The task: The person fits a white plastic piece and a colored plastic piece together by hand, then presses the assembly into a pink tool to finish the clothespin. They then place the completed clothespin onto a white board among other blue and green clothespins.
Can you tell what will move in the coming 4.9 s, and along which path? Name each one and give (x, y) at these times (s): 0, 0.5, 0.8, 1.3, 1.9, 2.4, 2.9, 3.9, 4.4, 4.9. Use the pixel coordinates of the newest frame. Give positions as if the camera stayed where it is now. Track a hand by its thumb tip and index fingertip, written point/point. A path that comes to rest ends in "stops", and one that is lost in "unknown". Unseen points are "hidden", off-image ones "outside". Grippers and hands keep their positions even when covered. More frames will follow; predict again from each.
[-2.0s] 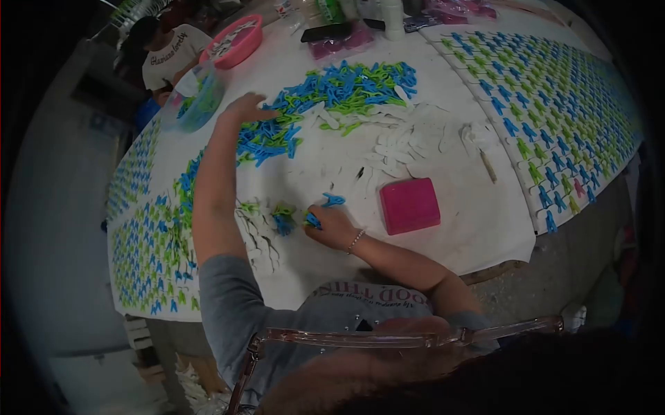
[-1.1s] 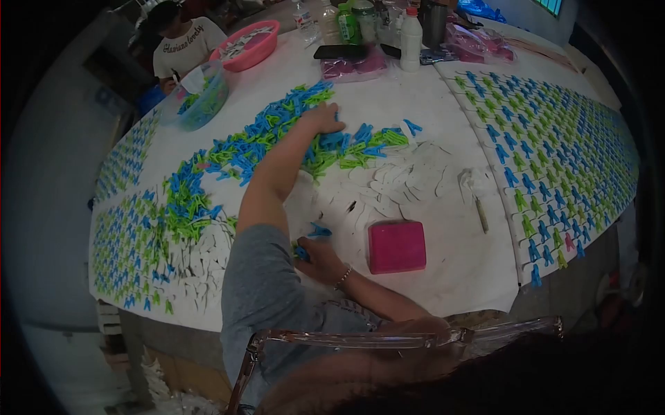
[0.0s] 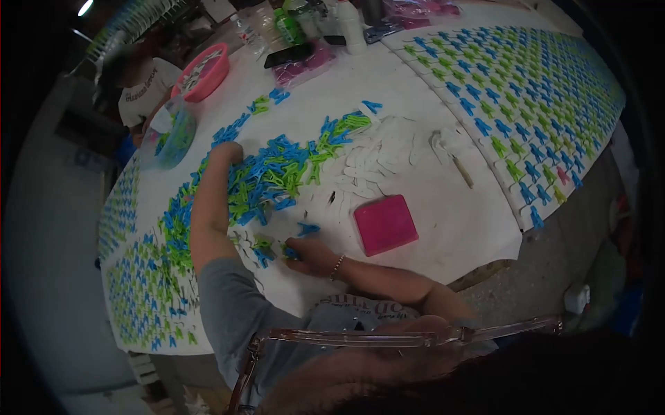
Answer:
pink plastic lid: (386, 224) (386, 224) (386, 224) (386, 224) (386, 224) (386, 224) (383, 225) (320, 270) (237, 264) (261, 296)
crumpled white cloth: (444, 143) (444, 143) (444, 143) (444, 143) (444, 143) (444, 143) (444, 143) (416, 181) stops
pile of blue and green clothespins: (260, 176) (213, 190) stops
pile of flat white pieces: (374, 161) (379, 163) (325, 189) (252, 236) (247, 216) (242, 237) (232, 258) stops
left hand: (245, 155)/(246, 146) (422, 146)/(413, 111) (357, 173)/(372, 151) (267, 239)/(266, 208) (257, 236)/(256, 223) (325, 283)/(307, 238) (377, 259)/(345, 207) (318, 300)/(286, 260) (215, 289)/(225, 264) (217, 313)/(209, 310)
right hand: (287, 262)/(289, 248) (287, 259)/(288, 238) (291, 262)/(287, 249) (289, 265)/(294, 254) (311, 300)/(307, 284) (428, 316)/(433, 317) (482, 302)/(480, 301) (411, 192)/(416, 172) (414, 190)/(418, 171) (408, 193)/(414, 174)

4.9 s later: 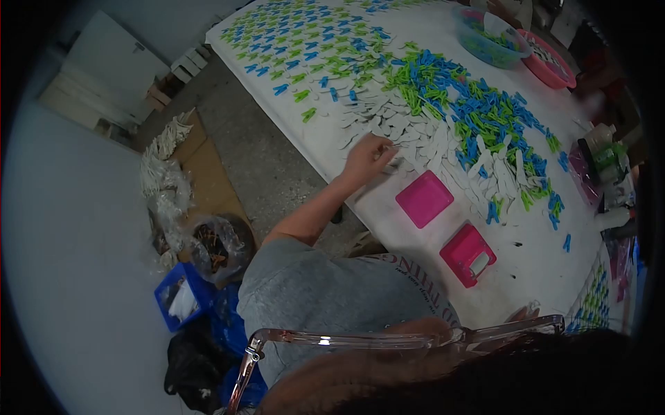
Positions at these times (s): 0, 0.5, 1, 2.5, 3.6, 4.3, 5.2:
pink plastic lid: (425, 199) (425, 199) (425, 199) (425, 199) (425, 196) (399, 182) (344, 97)
crumpled white cloth: (532, 307) hidden hidden (533, 307) (536, 312) (397, 186) (343, 94)
pile of flat white pieces: (416, 140) (416, 140) (416, 140) (416, 140) (416, 140) (416, 140) (418, 105)
left hand: (392, 155)/(387, 142) (340, 117)/(304, 93) (362, 71)/(342, 47) (369, 161)/(360, 135) (412, 222)/(423, 171) (389, 205)/(388, 148) (332, 122)/(332, 119)
right hand: (527, 307)/(538, 307) (530, 306)/(539, 308) (530, 305)/(540, 305) (528, 310)/(538, 307) (533, 318)/(538, 319) (415, 172)/(419, 166) (395, 97)/(384, 108)

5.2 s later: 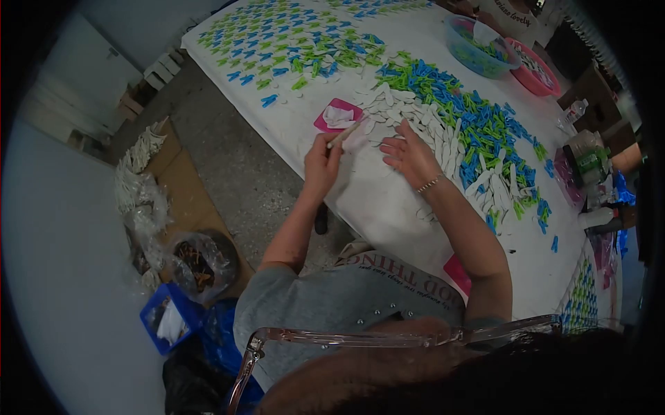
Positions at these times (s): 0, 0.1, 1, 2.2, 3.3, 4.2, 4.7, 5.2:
pink roller tool: (458, 274) (458, 274) (463, 264) (475, 261) (469, 265) stops
small wooden brush: (344, 134) (318, 132) (336, 108) stops
pile of blue and green clothespins: (465, 112) (465, 112) (465, 112) (472, 118) (458, 118) (446, 112) (454, 112) (466, 121)
pile of flat white pieces: (416, 119) (416, 135) stops
left hand: (338, 142)/(337, 138) (316, 140)/(315, 137) (460, 233)/(477, 214) (459, 277)/(487, 234) (457, 260)/(464, 262) (447, 238)/(455, 238) (419, 259)/(429, 262) (429, 256)/(449, 245)
right hand: (408, 119)/(391, 127) (437, 129)/(419, 133) (461, 294)/(499, 264) (536, 191)/(545, 190) (510, 123)/(517, 127) (501, 95)/(503, 105) (518, 133)/(525, 145) (521, 198)/(520, 193)

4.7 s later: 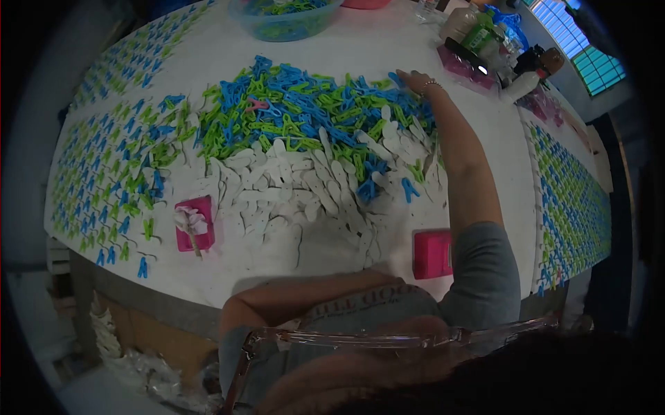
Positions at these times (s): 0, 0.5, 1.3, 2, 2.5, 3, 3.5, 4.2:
pink roller tool: (435, 253) (435, 253) (424, 238) stops
flat white piece: hidden hidden (469, 185) (447, 232) (449, 235) (441, 237) (441, 239) (452, 227)
pile of blue and green clothespins: (306, 109) (320, 106) stops
left hand: (386, 285)/(396, 277) (395, 297)/(406, 276) (414, 266)/(428, 213) (448, 229)/(452, 219) (447, 235)/(447, 231) (437, 240)/(438, 236) (426, 242)/(427, 239) (445, 246)/(442, 241)
right hand: (393, 75)/(406, 77) (446, 157)/(441, 150) (471, 201)/(469, 194) (452, 241)/(453, 231) (455, 240)/(456, 233) (446, 240)/(448, 235) (453, 241)/(454, 238) (447, 242)/(452, 219)

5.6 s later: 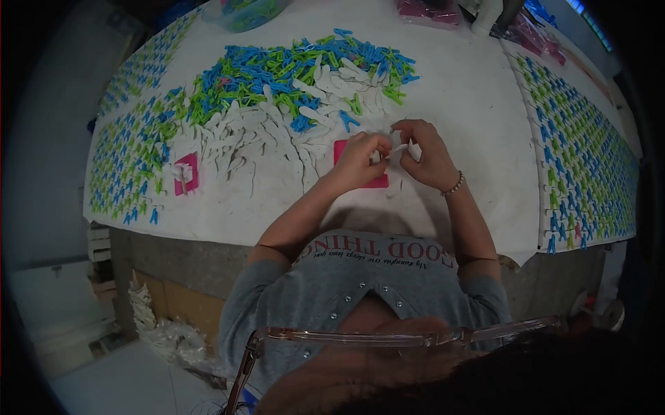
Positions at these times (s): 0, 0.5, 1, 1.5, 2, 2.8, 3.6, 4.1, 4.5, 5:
flat white piece: (394, 151) (336, 133) (363, 146) (375, 144) (485, 96) (493, 93) (502, 49) (497, 49) (497, 49) hidden
green clothespin: hidden (397, 98) (387, 161) (384, 168) (495, 102) (499, 94) (502, 52) (496, 52) stops
flat white piece: hidden hidden hidden hidden hidden hidden hidden hidden (378, 84) (362, 75)
left hand: (386, 163)/(387, 150) (342, 144)/(338, 124) (360, 168)/(356, 139) (364, 171)/(362, 143) (404, 228)/(408, 211) (407, 224)/(411, 216) (400, 194)/(401, 186) (405, 221)/(392, 216) (409, 229)/(394, 222) (346, 180)/(344, 176)
right hand: (409, 152)/(396, 129) (401, 104)/(407, 100) (403, 175)/(410, 167) (402, 174)/(400, 167) (495, 105)/(498, 105) (488, 106)/(494, 101) (488, 59)/(497, 61) (480, 80)/(489, 75) (386, 88)/(388, 83) (377, 64)/(376, 66)

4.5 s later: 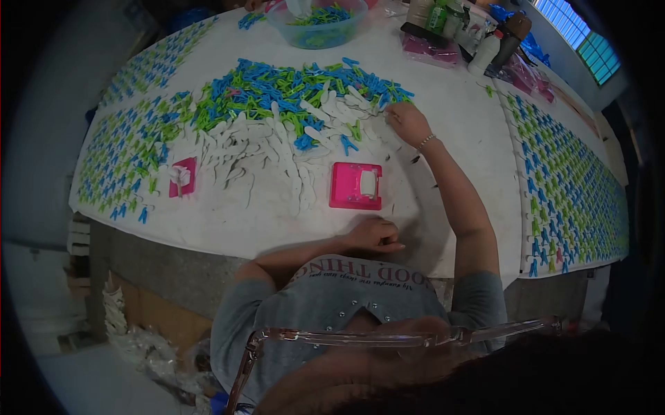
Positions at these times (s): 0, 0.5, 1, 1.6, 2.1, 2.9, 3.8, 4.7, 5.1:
flat white piece: (380, 113) (369, 103) (366, 157) (362, 177) (370, 181) (373, 170) (375, 181) (334, 154) (354, 157)
green clothespin: (355, 131) (355, 131) (355, 131) (355, 131) (355, 131) (355, 131) (355, 131) (360, 128) (391, 154)
left hand: (400, 248)/(385, 242) (346, 197)/(344, 193) (348, 144)/(347, 140) (354, 171)/(357, 166) (355, 181)/(352, 177) (364, 180)/(362, 171) (362, 186)/(365, 174) (335, 168)/(329, 151) (352, 176)/(348, 154)
right hand: (387, 118)/(389, 113) (384, 94)/(382, 95) (386, 168)/(384, 163) (374, 183)/(372, 176) (388, 185)/(387, 180) (373, 181)/(374, 162) (393, 185)/(388, 171) (355, 136)/(358, 127) (402, 161)/(406, 150)

